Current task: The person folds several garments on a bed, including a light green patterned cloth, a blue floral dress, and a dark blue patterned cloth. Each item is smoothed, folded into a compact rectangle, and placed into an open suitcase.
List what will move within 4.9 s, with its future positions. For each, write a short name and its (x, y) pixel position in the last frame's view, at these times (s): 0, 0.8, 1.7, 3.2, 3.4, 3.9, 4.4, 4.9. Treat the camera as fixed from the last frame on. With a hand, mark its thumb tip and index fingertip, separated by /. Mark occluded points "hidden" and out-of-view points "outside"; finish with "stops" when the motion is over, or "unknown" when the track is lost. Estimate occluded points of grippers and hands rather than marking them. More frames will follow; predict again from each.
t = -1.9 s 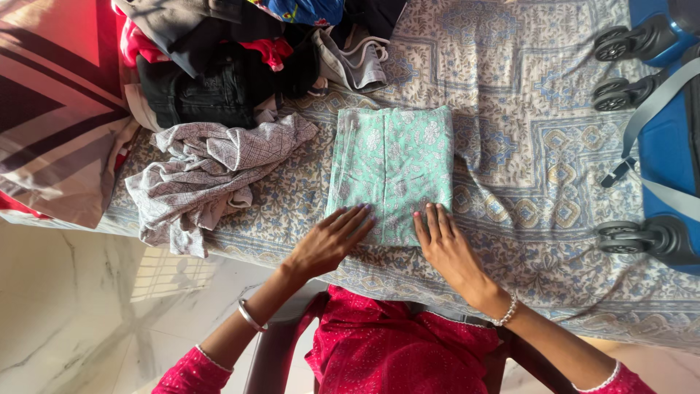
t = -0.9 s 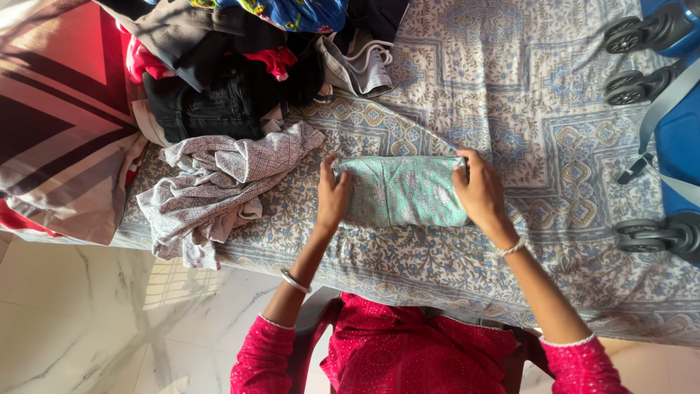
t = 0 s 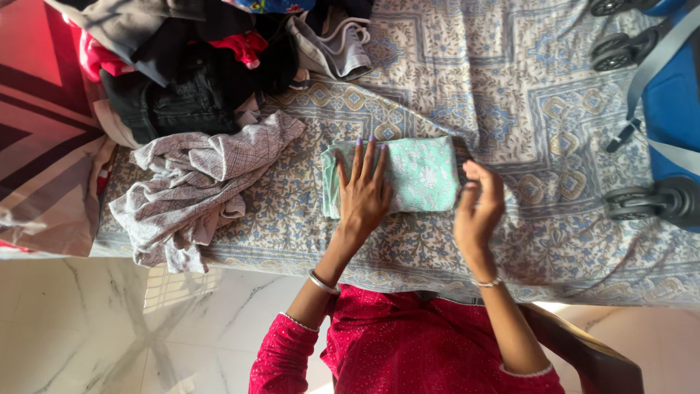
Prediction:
light green patterned cloth: (392, 176) (383, 178) (386, 179) (387, 176) (396, 177) (443, 172) (625, 174) outside
left hand: (388, 178)/(383, 144) (425, 183)/(423, 150) (425, 186)/(425, 152) (351, 176)/(303, 160) (365, 175)/(318, 164) (395, 170)/(403, 168) (568, 164)/(559, 149) outside
right hand: (473, 179)/(469, 163) (440, 215)/(449, 203) (449, 216)/(461, 192) (427, 178)/(462, 156) (436, 179)/(458, 181) (525, 169)/(510, 166) outside outside

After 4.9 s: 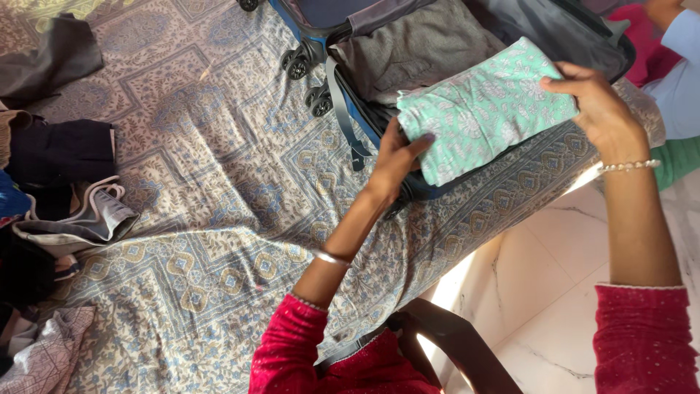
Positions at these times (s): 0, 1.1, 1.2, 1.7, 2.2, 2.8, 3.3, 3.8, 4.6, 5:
blue floral garment: (11, 197) (11, 197) (11, 197) (11, 197) (11, 197) (11, 197) (11, 197) outside (216, 188) (275, 183)
left hand: (433, 137)/(418, 113) (510, 132)/(501, 89) (497, 142)/(488, 99) (491, 156)/(481, 103) (453, 164)/(450, 119) (174, 269)/(132, 243) (43, 313)/outside (26, 319)/outside (291, 199)/(294, 172) (235, 278)/(225, 257)
right hand: (544, 82)/(535, 73) (490, 106)/(507, 65) (485, 112)/(506, 74) (480, 114)/(501, 74) (458, 129)/(461, 85) (226, 242)/(203, 208) (61, 271)/(9, 270) outside (276, 261)/(272, 256) (360, 199)/(348, 199)

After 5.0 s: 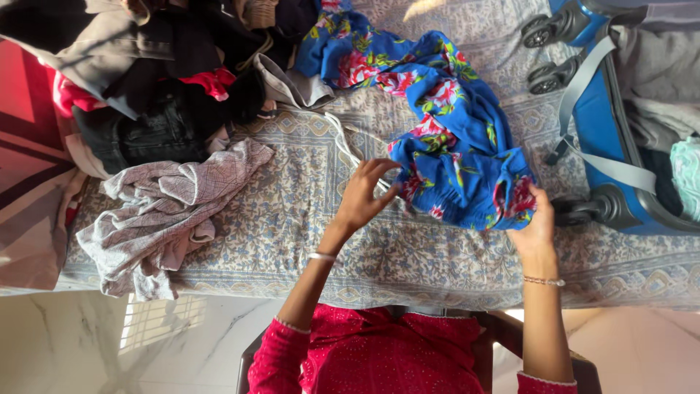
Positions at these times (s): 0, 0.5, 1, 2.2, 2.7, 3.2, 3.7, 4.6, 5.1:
blue floral garment: (454, 126) (463, 121) (441, 116) (453, 119) (451, 121) (450, 123) (479, 63) (434, 108) (440, 137)
left hand: (400, 188)/(398, 166) (437, 184)/(440, 165) (370, 118)/(380, 101) (390, 159)/(390, 163) (389, 167)/(388, 163) (384, 168)/(387, 169) outside (363, 137)/(364, 115) (357, 104)/(355, 114)
right hand: (533, 183)/(518, 177) (476, 219)/(509, 192) (537, 167)/(538, 147) (480, 224)/(528, 202) (509, 162)/(506, 162) (516, 180)/(529, 169) (694, 20)/outside (551, 154)/(549, 133) (539, 107)/(536, 105)

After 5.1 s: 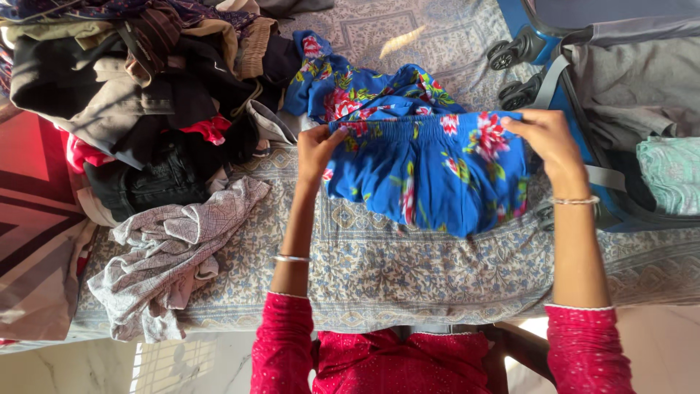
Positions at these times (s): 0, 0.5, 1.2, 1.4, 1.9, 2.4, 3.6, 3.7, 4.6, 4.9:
blue floral garment: (421, 153) (423, 140) (427, 148) (440, 155) (452, 165) (453, 174) (425, 190) (428, 191) (427, 177) (429, 191)
left hand: (344, 131)/(344, 139) (401, 199)/(392, 192) (451, 267)/(454, 247) (484, 286)/(486, 262) (422, 154)/(426, 144) (393, 174)/(398, 159) (353, 210)/(348, 210) (364, 181)/(357, 185) (355, 136)/(349, 99) (349, 171)/(356, 157)
right hand: (502, 120)/(501, 118) (420, 199)/(426, 188) (453, 224)/(474, 203) (494, 228)/(501, 214) (553, 258)/(555, 232) (567, 246)/(588, 230) (582, 235)/(600, 224) (584, 242)/(601, 234) (571, 228)/(572, 221) (594, 234)/(593, 231)

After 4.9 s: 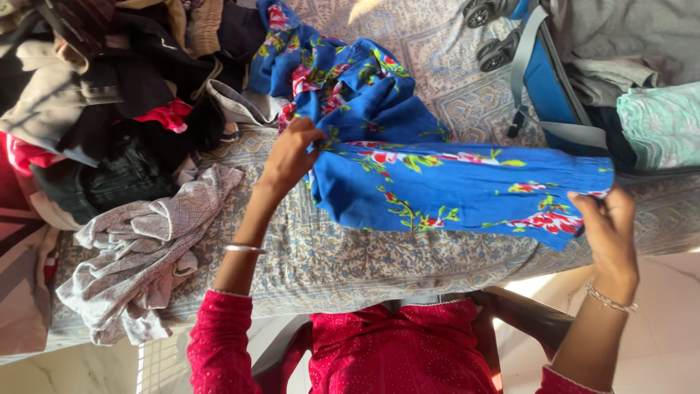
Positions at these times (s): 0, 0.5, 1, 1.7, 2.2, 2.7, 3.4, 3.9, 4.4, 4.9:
blue floral garment: (405, 164) (388, 158) (399, 168) (347, 159) (299, 152) (276, 33) (356, 127) (360, 131) (314, 138) (289, 152)
left hand: (319, 149)/(325, 134) (347, 138)/(341, 128) (341, 134)/(325, 99) (270, 124)/(256, 128) (208, 114)/(186, 127) outside (338, 185)/(341, 179) (230, 133)/(196, 123) (73, 161)/(68, 156) (68, 159)/(54, 149)
right hand: (575, 195)/(574, 192) (574, 203)/(578, 200) (540, 174)/(552, 176) (465, 162)/(479, 167) (452, 127)/(458, 133) (511, 25)/(506, 21) (512, 126)/(510, 115) (371, 154)/(376, 133) (335, 176)/(334, 148) (170, 170)/(159, 145)

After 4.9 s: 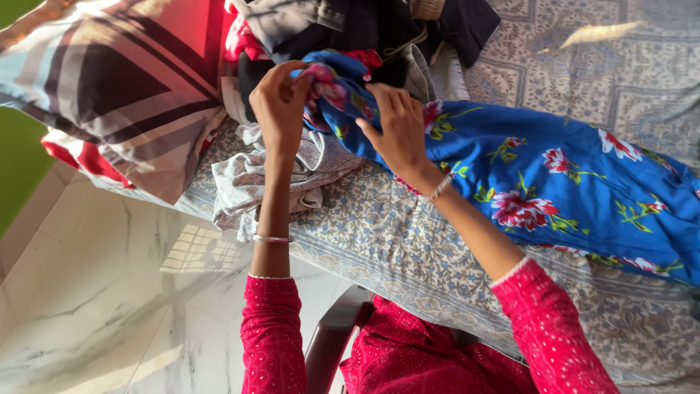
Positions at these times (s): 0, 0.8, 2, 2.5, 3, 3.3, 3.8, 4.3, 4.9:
blue floral garment: (481, 164) (469, 155) (472, 166) (503, 172) (501, 179) (504, 180) (513, 185) (529, 194) (523, 191)
left hand: (304, 79)/(300, 67) (384, 141)/(359, 79) (390, 108)/(392, 72) (551, 244)/(562, 197) (562, 264)/(588, 226) (569, 254)/(589, 233) (636, 271)/(663, 253) (671, 302)/(694, 283) (519, 222)/(526, 193)
right hand: (364, 126)/(371, 100) outside/(449, 3) (451, 125)/(428, 104) (592, 205)/(580, 192) (678, 182)/(663, 159) (606, 191)/(627, 160) (678, 200)/(671, 167) outside (629, 194)/(640, 168)

